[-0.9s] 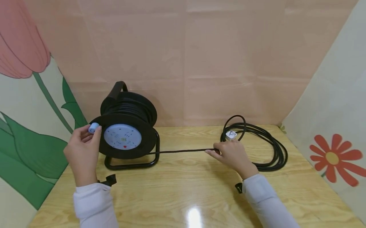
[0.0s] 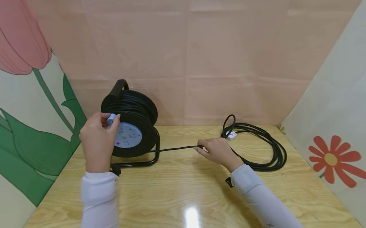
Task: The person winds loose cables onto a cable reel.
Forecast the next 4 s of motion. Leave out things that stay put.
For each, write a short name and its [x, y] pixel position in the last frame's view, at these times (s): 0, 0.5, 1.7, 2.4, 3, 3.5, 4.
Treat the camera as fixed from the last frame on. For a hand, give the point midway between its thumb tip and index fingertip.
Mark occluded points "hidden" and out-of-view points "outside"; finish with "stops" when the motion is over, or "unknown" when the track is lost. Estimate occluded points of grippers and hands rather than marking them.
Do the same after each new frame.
left hand: [123, 116] [127, 116] [150, 125] [159, 133] [161, 141] [161, 148] [159, 151]
right hand: [209, 150] [208, 147] [190, 148] [182, 149] [175, 152] [170, 153] [166, 155]

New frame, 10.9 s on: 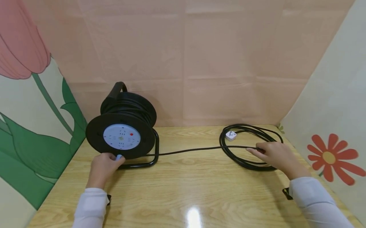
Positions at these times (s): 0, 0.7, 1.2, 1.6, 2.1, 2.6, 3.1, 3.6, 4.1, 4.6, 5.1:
left hand: [129, 163] [124, 162] [120, 160] [117, 158] [110, 152] [105, 146] [102, 141] [101, 134] [102, 130] [106, 126] [111, 122]
right hand: [265, 153] [263, 154] [258, 154] [255, 152] [249, 153] [248, 154] [246, 153] [245, 150] [242, 150] [235, 148] [231, 145]

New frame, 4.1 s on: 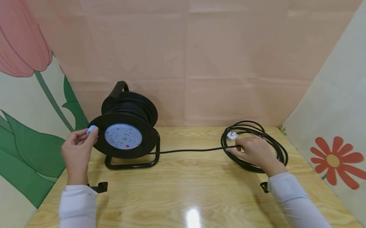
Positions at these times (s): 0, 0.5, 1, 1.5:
left hand: [103, 130] [107, 125] [112, 121] unknown
right hand: [244, 151] [237, 149] [233, 146] unknown

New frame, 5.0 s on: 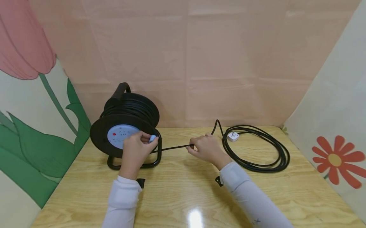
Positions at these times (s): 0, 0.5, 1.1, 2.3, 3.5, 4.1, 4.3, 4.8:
left hand: [163, 139] [164, 146] [159, 155] [152, 161] [143, 162] [140, 163] stops
right hand: [199, 148] [195, 151] [187, 151] [178, 155] [170, 155] [171, 155] [176, 157] [203, 156]

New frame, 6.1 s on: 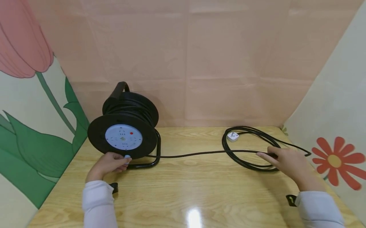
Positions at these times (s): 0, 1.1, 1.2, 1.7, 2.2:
left hand: [139, 163] [128, 162] [127, 162] [122, 160] unknown
right hand: [275, 158] [270, 153] [269, 153] [264, 149] unknown

